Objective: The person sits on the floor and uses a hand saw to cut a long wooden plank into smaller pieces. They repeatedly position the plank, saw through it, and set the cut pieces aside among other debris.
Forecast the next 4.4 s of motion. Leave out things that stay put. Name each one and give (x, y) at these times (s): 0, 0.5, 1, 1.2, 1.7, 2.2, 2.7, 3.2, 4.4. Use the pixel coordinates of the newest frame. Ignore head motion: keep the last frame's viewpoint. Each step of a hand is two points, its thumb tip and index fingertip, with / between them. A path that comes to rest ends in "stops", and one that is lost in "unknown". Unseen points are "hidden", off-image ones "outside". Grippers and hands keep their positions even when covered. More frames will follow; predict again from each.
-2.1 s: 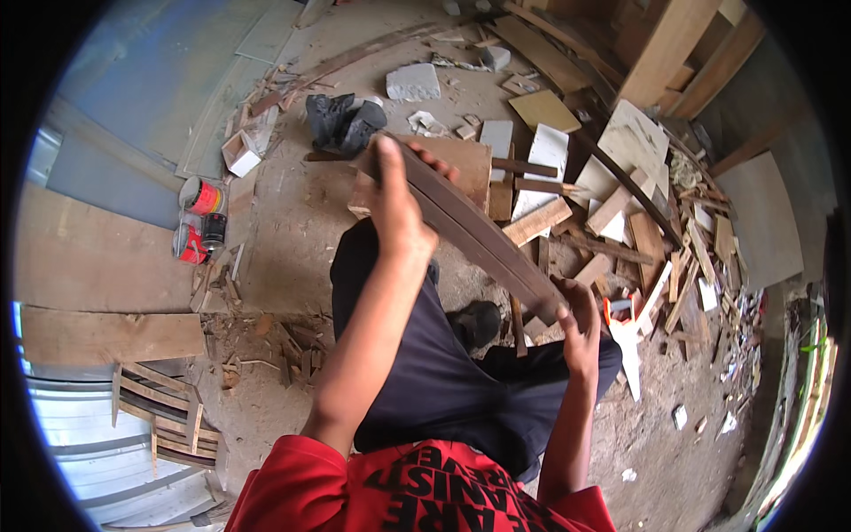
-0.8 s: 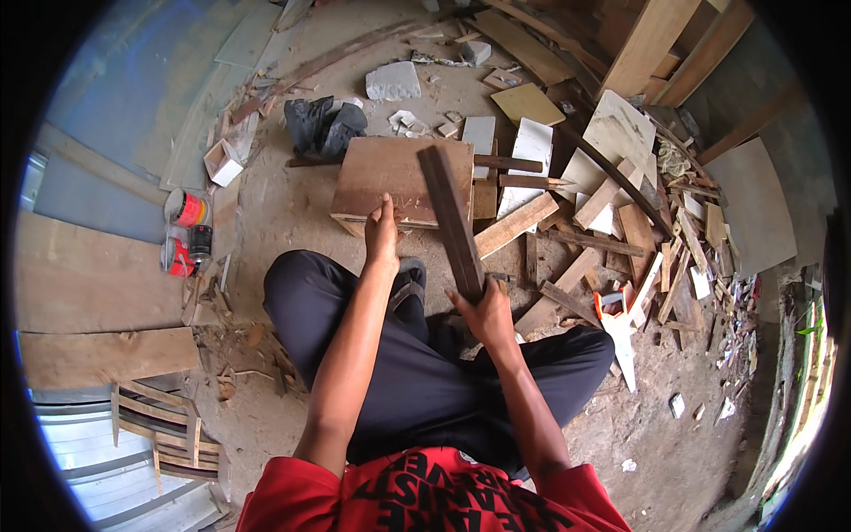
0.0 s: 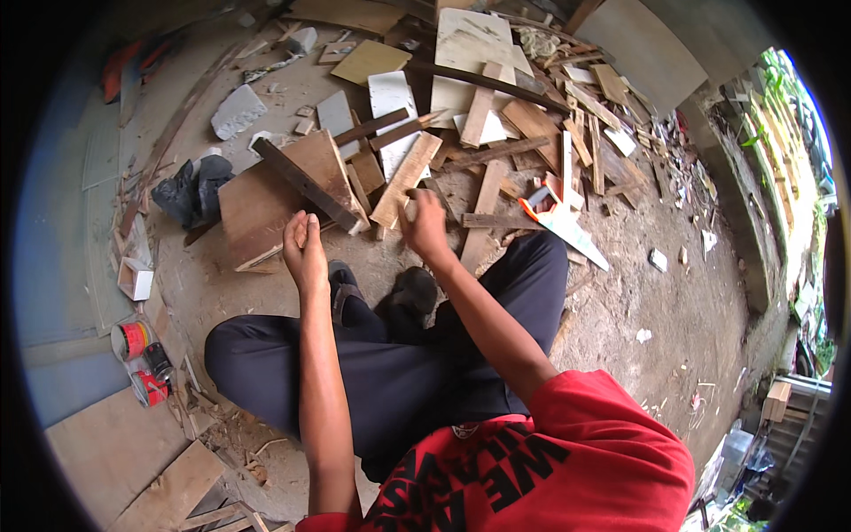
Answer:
short brown wooden batten: (503, 222) (506, 226) (499, 183) (510, 149) (521, 164) (511, 167) (335, 225) (328, 292) (299, 285)
thin brown wooden strip: (496, 152) (496, 152) (496, 152) (499, 153) (506, 157) (490, 168) (340, 269) (346, 262) (333, 272)
left hand: (312, 215)/(304, 210) (378, 218)/(367, 205) (380, 194)/(371, 174) (358, 164)/(353, 139) (315, 179)/(314, 147) (294, 217)/(280, 196) (328, 240)/(336, 226) (295, 260)/(307, 250) (313, 274)/(315, 252)
right hand: (397, 205)/(410, 192) (480, 216)/(491, 232) (453, 190)/(458, 196) (460, 159)/(465, 165) (490, 148)/(499, 170) (482, 170)/(487, 167) (383, 289)/(388, 270) (367, 316)/(370, 287) (377, 324)/(376, 282)

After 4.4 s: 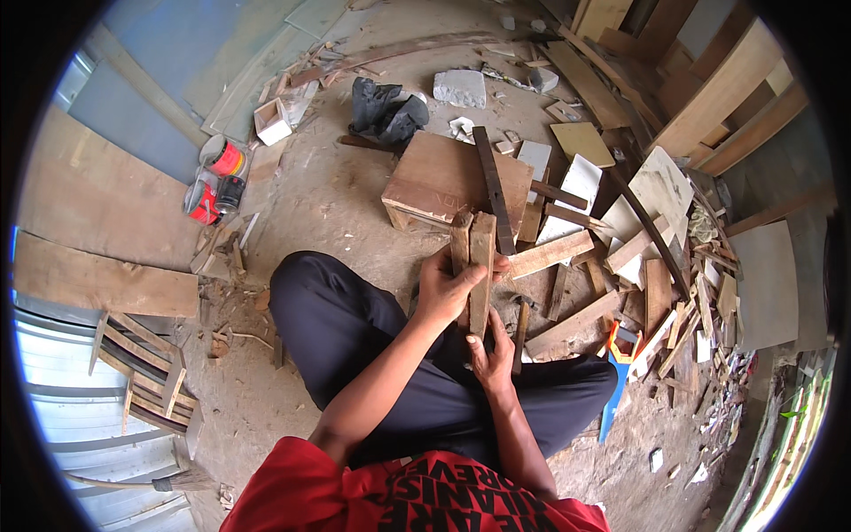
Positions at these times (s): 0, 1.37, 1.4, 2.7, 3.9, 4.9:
short brown wooden batten: (460, 259) (421, 295) (422, 295) (417, 281) (422, 285) (419, 292)
thin brown wooden strip: (480, 273) (431, 286) (431, 286) (428, 272) (434, 275) (432, 291)
left hand: (484, 263)/(489, 248) (350, 233)/(375, 241) (351, 234)/(374, 242) (385, 227)/(406, 240) (388, 226)/(412, 235) (394, 229)/(402, 239)
right hand: (464, 335)/(489, 305) (502, 323)/(491, 315) (502, 324)/(491, 318) (495, 313)/(492, 307) (469, 336)/(464, 330) (469, 337)/(455, 333)

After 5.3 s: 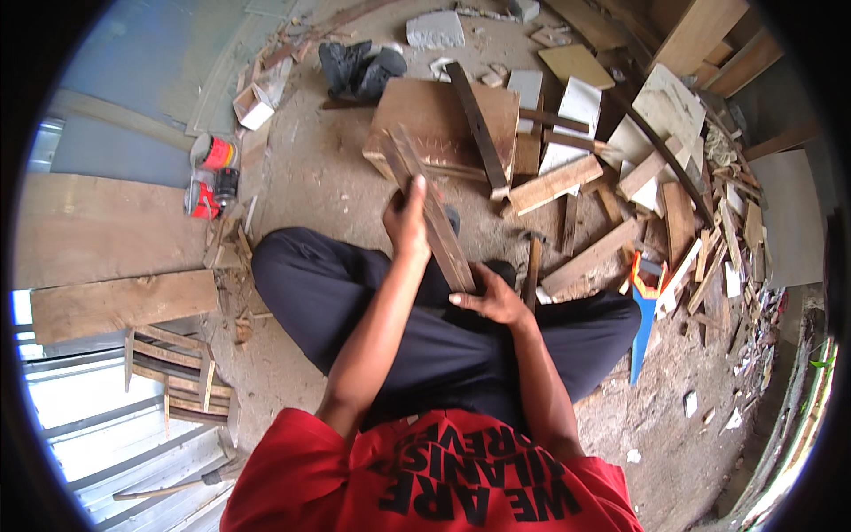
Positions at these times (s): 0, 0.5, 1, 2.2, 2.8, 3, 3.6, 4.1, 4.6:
short dark wooden batten: (477, 128) (477, 128) (477, 128) (477, 128) (477, 128) (477, 128) (474, 107) (430, 195) (429, 206)
short brown wooden batten: (422, 213) (464, 214) (479, 237) (432, 212) (433, 211) (432, 214) (424, 213) (412, 196) (418, 212)
thin brown wooden strip: (435, 207) (485, 215) (505, 238) (602, 212) (573, 218) stops
left hand: (418, 180)/(423, 184) (486, 231)/(475, 214) (499, 262)/(483, 234) (397, 189)/(441, 188) (399, 189)/(438, 190) (403, 189)/(437, 191) (388, 192)/(427, 188) (393, 186)/(440, 183) (409, 178)/(437, 188)
right hand: (453, 298)/(458, 271) (464, 304)/(466, 288) (467, 299)/(470, 279) (570, 244)/(562, 260) (547, 238)/(577, 236) (505, 188)/(543, 178) (488, 163)/(504, 158) (460, 264)/(477, 245) (463, 253)/(461, 248)

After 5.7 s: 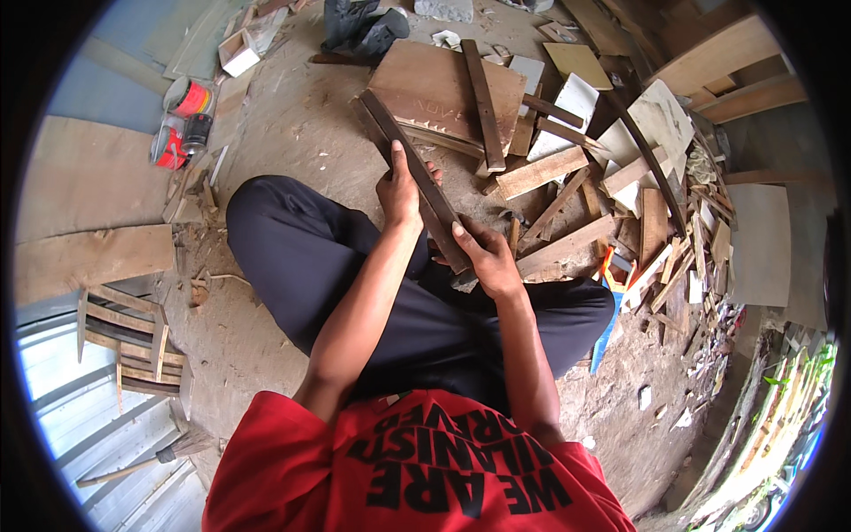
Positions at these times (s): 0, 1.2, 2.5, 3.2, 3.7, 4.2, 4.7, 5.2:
short dark wooden batten: (419, 184) (467, 184) (479, 189) (558, 193) (534, 200) (535, 214) stops
short dark wooden batten: (483, 105) (483, 105) (483, 105) (483, 105) (483, 105) (487, 79) (523, 96) (553, 78)
short brown wooden batten: (410, 190) (448, 182) (467, 185) (556, 191) hidden hidden hidden hidden
long dark wooden plank: (544, 108) (544, 108) (544, 108) (544, 108) (544, 108) (544, 108) (544, 108) (493, 66)
left hand: (395, 143)/(417, 161) (481, 193)/(483, 185) (426, 153)/(462, 154) (455, 140)/(444, 138) (466, 88)/(451, 81) (456, 86)/(462, 92) (470, 98)/(461, 93) (476, 95)/(466, 92)
right hand: (459, 224)/(445, 220) (450, 265)/(458, 239) (482, 254)/(461, 252) (534, 225)/(544, 233) (523, 239)/(546, 236) (489, 128)/(508, 110) (542, 125)/(548, 108) (583, 108)/(591, 91)

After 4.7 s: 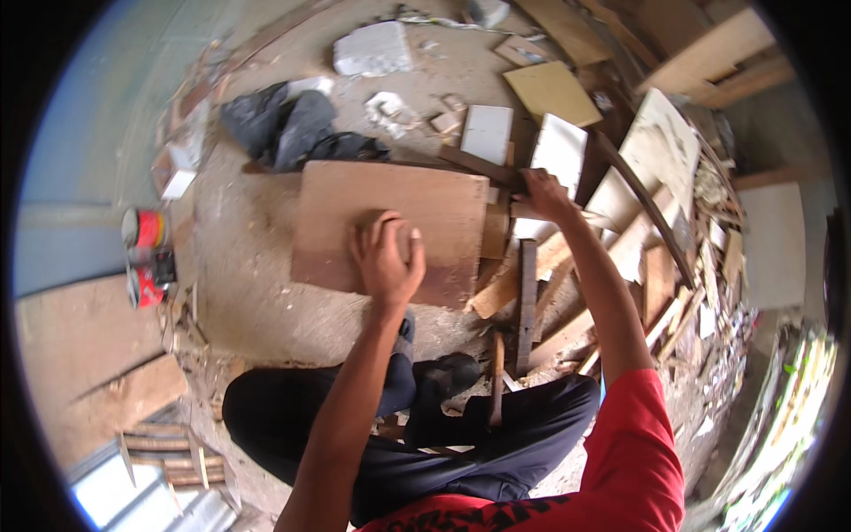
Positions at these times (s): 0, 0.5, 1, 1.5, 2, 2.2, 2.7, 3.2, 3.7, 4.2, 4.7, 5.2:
short dark wooden batten: (489, 169) (518, 160) (659, 341) (581, 522) outside (532, 527) (513, 528) (506, 498) (496, 465) stops
long dark wooden plank: (459, 168) (434, 165) (534, 335) (496, 402) (535, 400) (521, 409) (495, 414) (462, 350) (416, 305) (403, 289) (405, 294) (407, 295)
left hand: (414, 233)/(403, 224) (422, 226)/(409, 220) (410, 242)/(394, 228) (493, 398)/(567, 318) (590, 299)/(572, 246) (571, 230)/(566, 217) (588, 222)/(552, 212) (515, 181)/(506, 197) (451, 145)/(445, 142) (424, 136)/(419, 135) (431, 151)/(419, 134) (436, 154)/(424, 138)
right hand: (519, 195)/(524, 170) (566, 181)/(576, 153) (665, 331)/(691, 312) (545, 437)/(569, 416) (501, 460)/(491, 416) (519, 461)/(497, 413) (510, 455)/(485, 414) (481, 433)/(466, 396) (472, 473)/(462, 393) (473, 475)/(452, 403) (475, 479)/(451, 404) (479, 470)/(458, 389)

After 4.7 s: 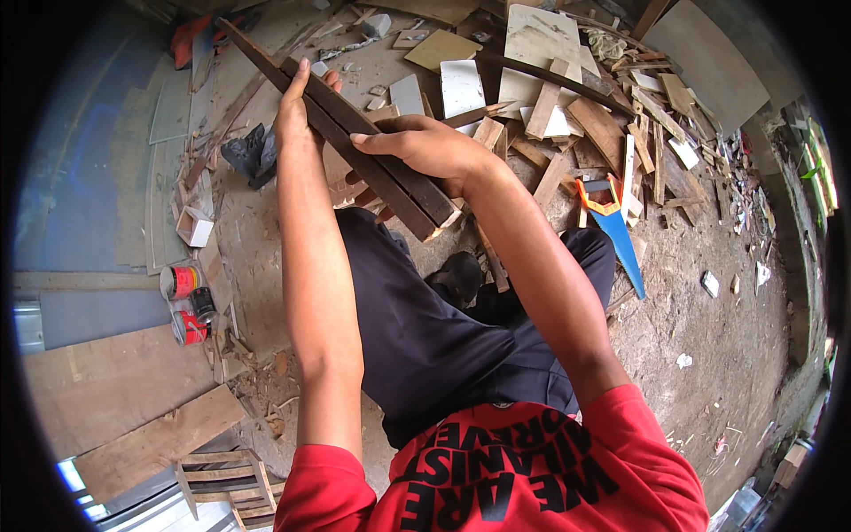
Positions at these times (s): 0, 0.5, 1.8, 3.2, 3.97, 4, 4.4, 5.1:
short dark wooden batten: (371, 134) (372, 135) (376, 142) (427, 118) (392, 153) (391, 153) (404, 155) (394, 185)
long dark wooden plank: (322, 117) (323, 117) (328, 124) (362, 30) (334, 82) (335, 81) (372, 81) (385, 90)
left hand: (307, 59)/(316, 72) (310, 60)/(318, 71) (321, 70)/(324, 76) (447, 107)/(433, 92) (407, 107)/(388, 110) (405, 111)/(388, 112) (415, 114)/(412, 117) (411, 139)/(408, 143)
right hand: (357, 140)/(356, 147) (359, 138)/(360, 142) (353, 162)/(366, 163) (428, 211)/(440, 208) (417, 213)/(436, 191) (415, 214)/(435, 193) (404, 226)/(434, 191) (512, 220)/(520, 221)

